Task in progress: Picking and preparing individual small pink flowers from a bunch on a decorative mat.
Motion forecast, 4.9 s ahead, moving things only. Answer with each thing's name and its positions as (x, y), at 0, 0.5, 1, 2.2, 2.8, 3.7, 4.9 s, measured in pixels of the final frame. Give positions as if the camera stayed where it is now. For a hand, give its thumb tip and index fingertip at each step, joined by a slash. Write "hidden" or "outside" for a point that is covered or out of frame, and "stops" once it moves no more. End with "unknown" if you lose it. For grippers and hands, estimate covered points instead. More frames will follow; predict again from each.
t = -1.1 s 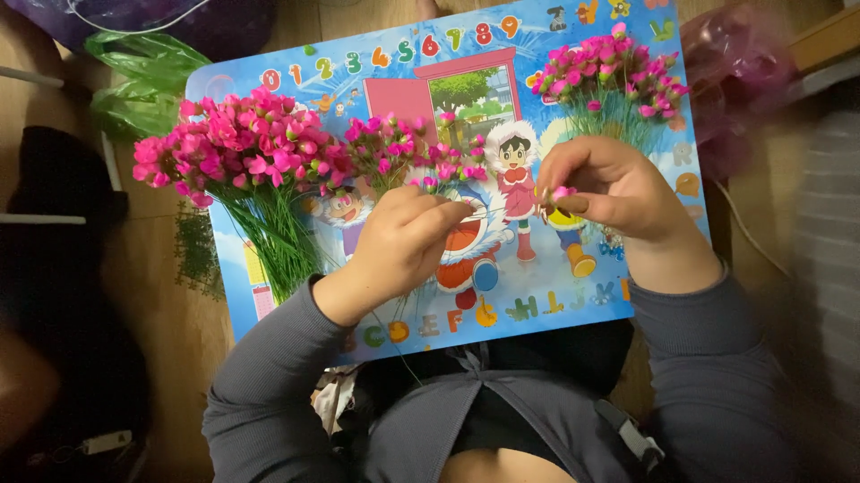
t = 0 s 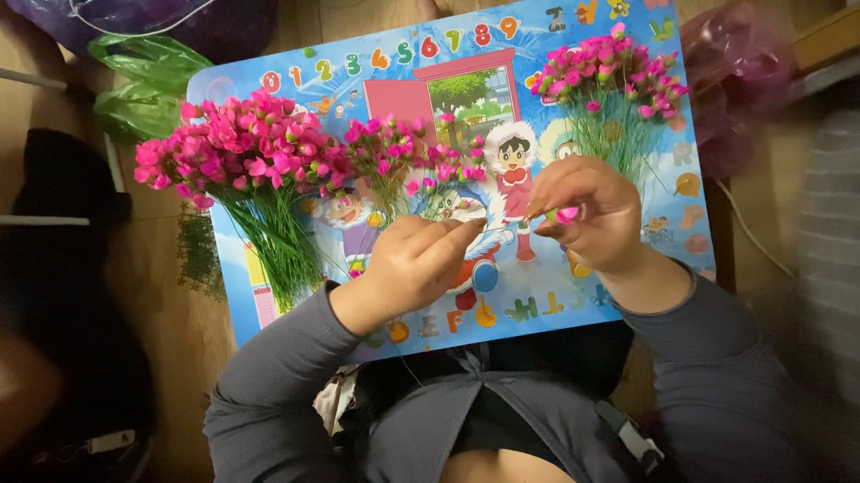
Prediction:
small pink flower bud on a thin green stem: (563, 215) (551, 191) (576, 165) (659, 177) (538, 217) (512, 227) (535, 216)
left hand: (459, 240)/(479, 227) (455, 227)/(475, 217) (487, 255)/(495, 251) (497, 269)/(494, 272) (488, 243)/(497, 206) (501, 253)/(518, 210) (520, 242)/(506, 202)
right hand: (528, 232)/(544, 212) (528, 223)/(534, 199) (554, 180)/(550, 181) (603, 196)/(611, 200) (542, 249)/(563, 233) (502, 248)/(509, 245) (540, 222)/(520, 217)

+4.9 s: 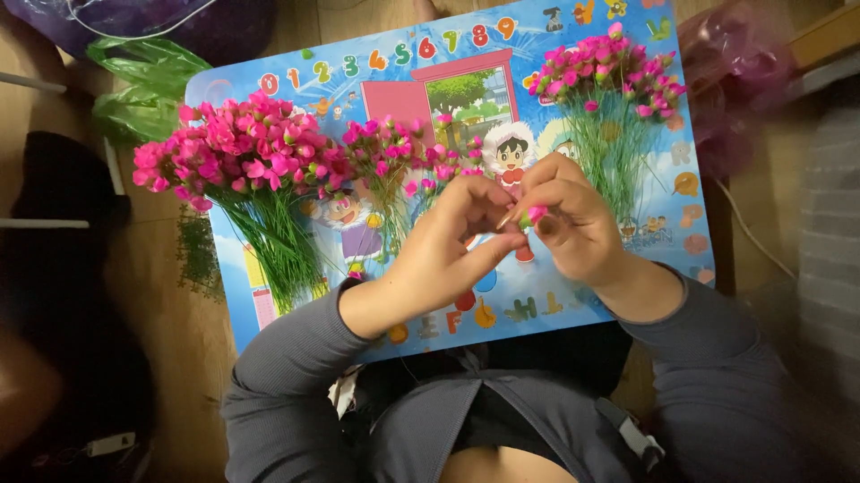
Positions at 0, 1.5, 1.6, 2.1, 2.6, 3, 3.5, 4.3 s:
small pink flower bud on a thin green stem: (535, 215) (513, 215) (513, 212) (521, 221) (529, 226) (526, 232) (522, 231) hidden
left hand: (520, 241)/(505, 201) (482, 228)/(500, 214) (490, 225)/(502, 215) (500, 224)/(503, 256) (504, 232)/(506, 247) (503, 236)/(500, 252) (507, 227)/(508, 249) (499, 220)/(493, 210)
right hand: (540, 221)/(519, 216) (504, 234)/(516, 187) (502, 243)/(516, 175) (510, 235)/(509, 208) (517, 247)/(520, 222) (511, 240)/(517, 225) (515, 239)/(522, 225) (509, 221)/(511, 221)

